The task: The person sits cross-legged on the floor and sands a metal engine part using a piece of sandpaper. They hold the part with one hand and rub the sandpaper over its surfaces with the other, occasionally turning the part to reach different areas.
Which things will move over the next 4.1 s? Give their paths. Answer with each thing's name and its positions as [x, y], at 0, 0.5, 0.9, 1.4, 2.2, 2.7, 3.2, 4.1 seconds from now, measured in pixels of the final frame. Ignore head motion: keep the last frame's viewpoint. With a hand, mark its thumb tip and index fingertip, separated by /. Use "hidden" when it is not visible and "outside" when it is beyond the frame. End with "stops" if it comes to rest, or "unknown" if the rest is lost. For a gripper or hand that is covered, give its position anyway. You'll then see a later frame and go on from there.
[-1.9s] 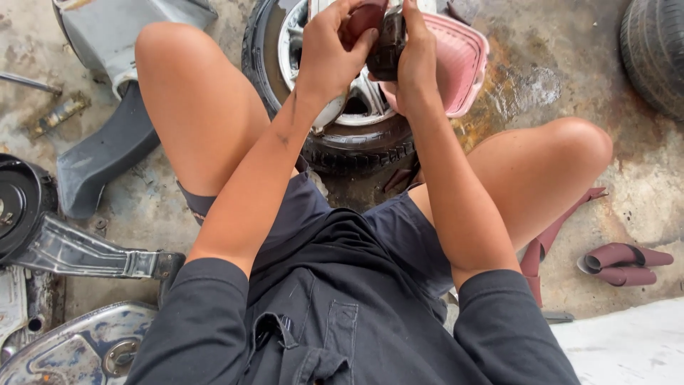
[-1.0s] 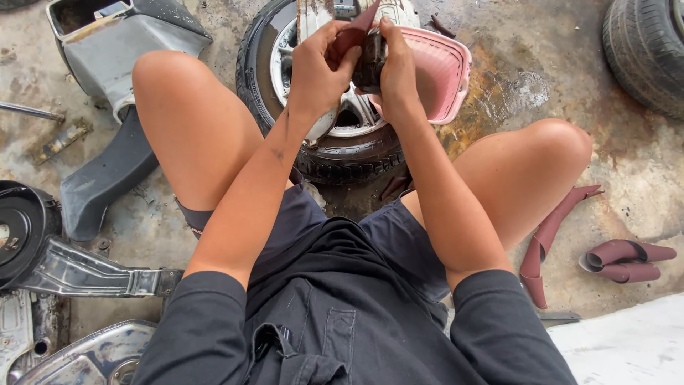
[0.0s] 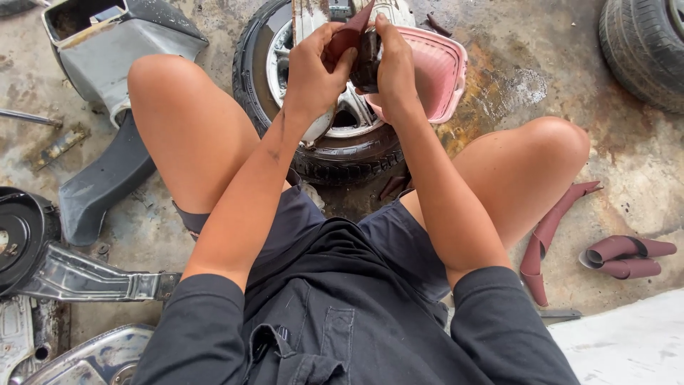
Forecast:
folded maroon sandpaper piece: [348, 35] [349, 36] [347, 27] [322, 31] [334, 36] [336, 35] [338, 35] [349, 37]
left hand: [354, 50]/[355, 28] [350, 49]/[355, 30] [352, 43]/[356, 28] [332, 19]/[339, 19] [350, 35]/[345, 50] [349, 32]/[334, 62] [351, 34]/[344, 57] [352, 39]/[360, 44]
right hand: [380, 23]/[361, 26] [379, 21]/[358, 40] [377, 23]/[360, 37] [402, 23]/[363, 29] [379, 27]/[358, 48] [369, 28]/[363, 54] [370, 31]/[358, 26] [373, 20]/[355, 37]

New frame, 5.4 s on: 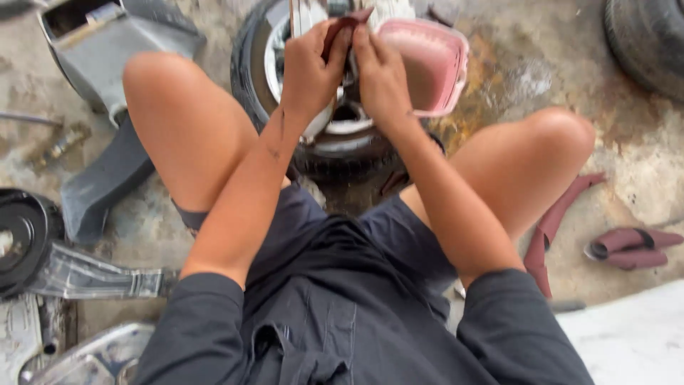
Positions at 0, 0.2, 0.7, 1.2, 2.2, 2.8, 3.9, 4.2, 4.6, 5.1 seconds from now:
small metal engine part: [352, 66] [351, 67] [361, 60] [387, 48] [375, 41] [363, 29] [360, 40] [349, 17] [351, 43] [339, 47]
folded maroon sandpaper piece: [344, 29] [345, 21] [341, 20] [300, 20] [337, 5] [333, 28] [406, 18] [374, 42] [361, 67] [345, 69]
left hand: [348, 31]/[357, 29] [347, 26]/[356, 19] [346, 20]/[335, 46] outside/[296, 23] [331, 15]/[341, 10] [354, 24]/[345, 22] [364, 46]/[353, 17] [345, 20]/[332, 3] [337, 14]/[343, 44] [336, 14]/[344, 43]
right hand: [361, 22]/[343, 28] [359, 20]/[342, 37] [368, 15]/[355, 33] [424, 1]/[353, 14] outside/[366, 20] [361, 22]/[375, 11] [428, 10]/outside [397, 13]/outside [369, 21]/[370, 5] [319, 111]/[347, 33]

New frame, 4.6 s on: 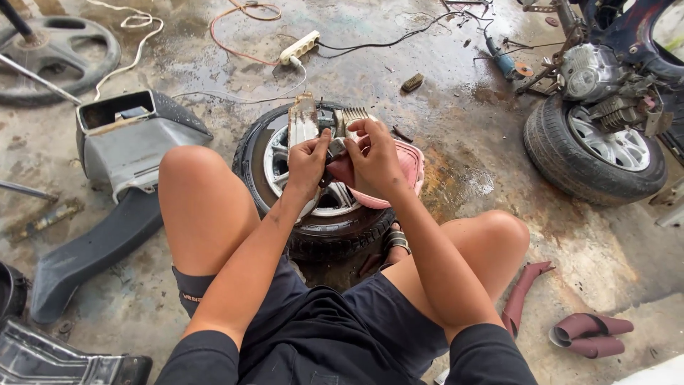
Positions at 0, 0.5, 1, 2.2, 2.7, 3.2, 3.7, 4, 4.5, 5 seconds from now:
small metal engine part: [335, 153] [326, 155] [320, 167] [320, 163] [322, 175] [322, 178] [321, 176] [322, 179] [321, 171] [318, 161]
folded maroon sandpaper piece: [342, 170] [331, 170] [331, 179] [326, 169] [327, 171] [327, 174] [326, 170] [327, 173] [326, 168] [322, 171]
left hand: [325, 134]/[328, 153] [325, 134]/[330, 153] [322, 144]/[313, 175] [321, 139]/[304, 173] [327, 143]/[311, 178] [326, 142]/[310, 177] [330, 136]/[319, 177] [332, 140]/[327, 178] [329, 134]/[316, 174] [321, 131]/[303, 166]
right hand: [348, 140]/[349, 131] [310, 199]/[333, 147] [318, 224]/[326, 146] [312, 222]/[321, 149] [312, 222]/[325, 149] [308, 222]/[323, 143] [313, 217]/[325, 142] [320, 216]/[327, 143] stops

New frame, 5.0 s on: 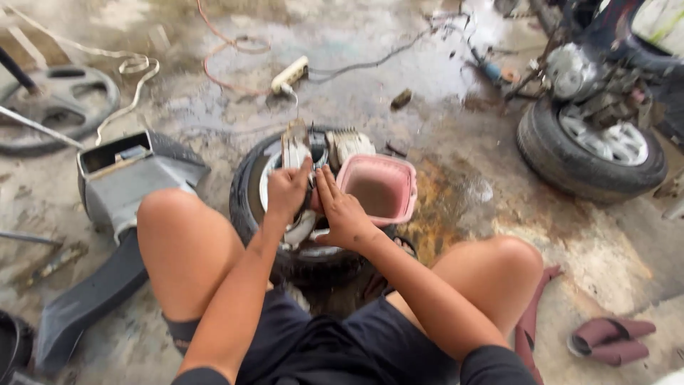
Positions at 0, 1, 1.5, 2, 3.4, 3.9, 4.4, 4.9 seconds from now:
left hand: [312, 159]/[297, 194] [312, 159]/[305, 191] [316, 164]/[312, 194] [313, 166]/[311, 193] [307, 168]/[306, 186] [302, 167]/[304, 185] [306, 157]/[308, 175] [311, 164]/[307, 187]
right hand: [319, 241]/[319, 168] [313, 236]/[311, 169] [313, 228]/[311, 166] [313, 232]/[310, 172] [311, 236]/[307, 174] [310, 239]/[307, 178] [314, 230]/[310, 168] [316, 227]/[310, 167]

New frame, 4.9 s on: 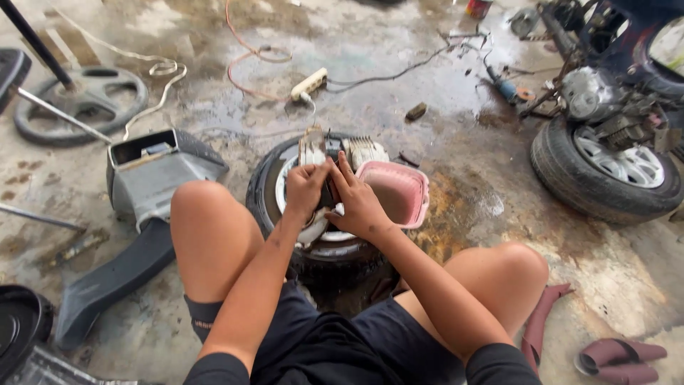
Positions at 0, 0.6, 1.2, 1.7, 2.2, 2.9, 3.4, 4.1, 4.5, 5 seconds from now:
small metal engine part: [326, 189] [334, 135] [324, 138] [343, 149] [335, 146] [337, 139] [326, 151] [335, 162] [344, 174] [347, 180]
folded maroon sandpaper piece: [335, 189] [377, 149] [381, 129] [367, 127] [361, 134] [360, 145] [349, 152] [343, 157] [352, 163] [354, 176]
left hand: [329, 160]/[324, 182] [341, 136]/[330, 119] [314, 109]/[325, 128] [339, 120]/[352, 136] [324, 120]/[333, 128] [321, 118]/[343, 118] [311, 111]/[332, 126] [340, 121]/[338, 143] [347, 136]/[345, 161] [345, 136]/[344, 160]
right hand: [330, 222]/[328, 163] [379, 149]/[379, 138] [391, 125]/[392, 121] [362, 120]/[370, 114] [365, 121]/[363, 132] [355, 132]/[359, 131] [353, 135]/[352, 143] [351, 135]/[354, 161] [356, 146]/[362, 164] [362, 149]/[365, 166]

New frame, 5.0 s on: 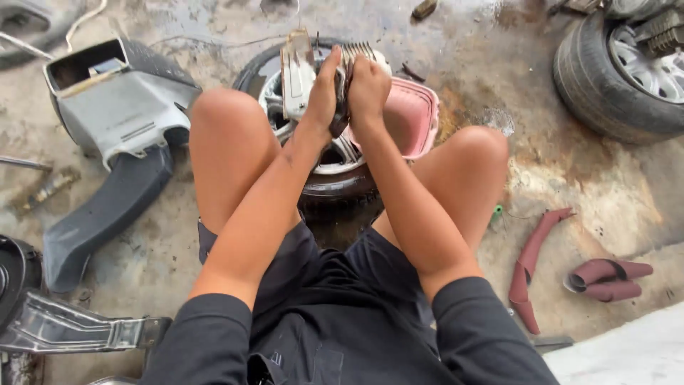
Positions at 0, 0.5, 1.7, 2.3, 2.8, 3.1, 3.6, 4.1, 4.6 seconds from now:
small metal engine part: [339, 98] [325, 90] [329, 65] [333, 86] [324, 87] [331, 84] [338, 90] [331, 95] [336, 96]
folded maroon sandpaper piece: [348, 91] [340, 72] hidden [341, 73] [342, 70] [344, 68] [346, 65] [337, 68] [346, 69]
left hand: [334, 35]/[334, 71] [314, 39]/[324, 52] [322, 32]/[327, 43] [330, 48]/[338, 61] [318, 56]/[327, 67] [320, 48]/[323, 64] [320, 11]/[327, 32] [325, 65]/[332, 82] [326, 57]/[336, 66]
right hand: [357, 55]/[362, 77] [352, 43]/[349, 75] [352, 25]/[352, 58] [346, 47]/[340, 72] [345, 58]/[343, 84] [354, 49]/[354, 78] [357, 33]/[353, 74] [349, 35]/[351, 75] [361, 40]/[358, 78]

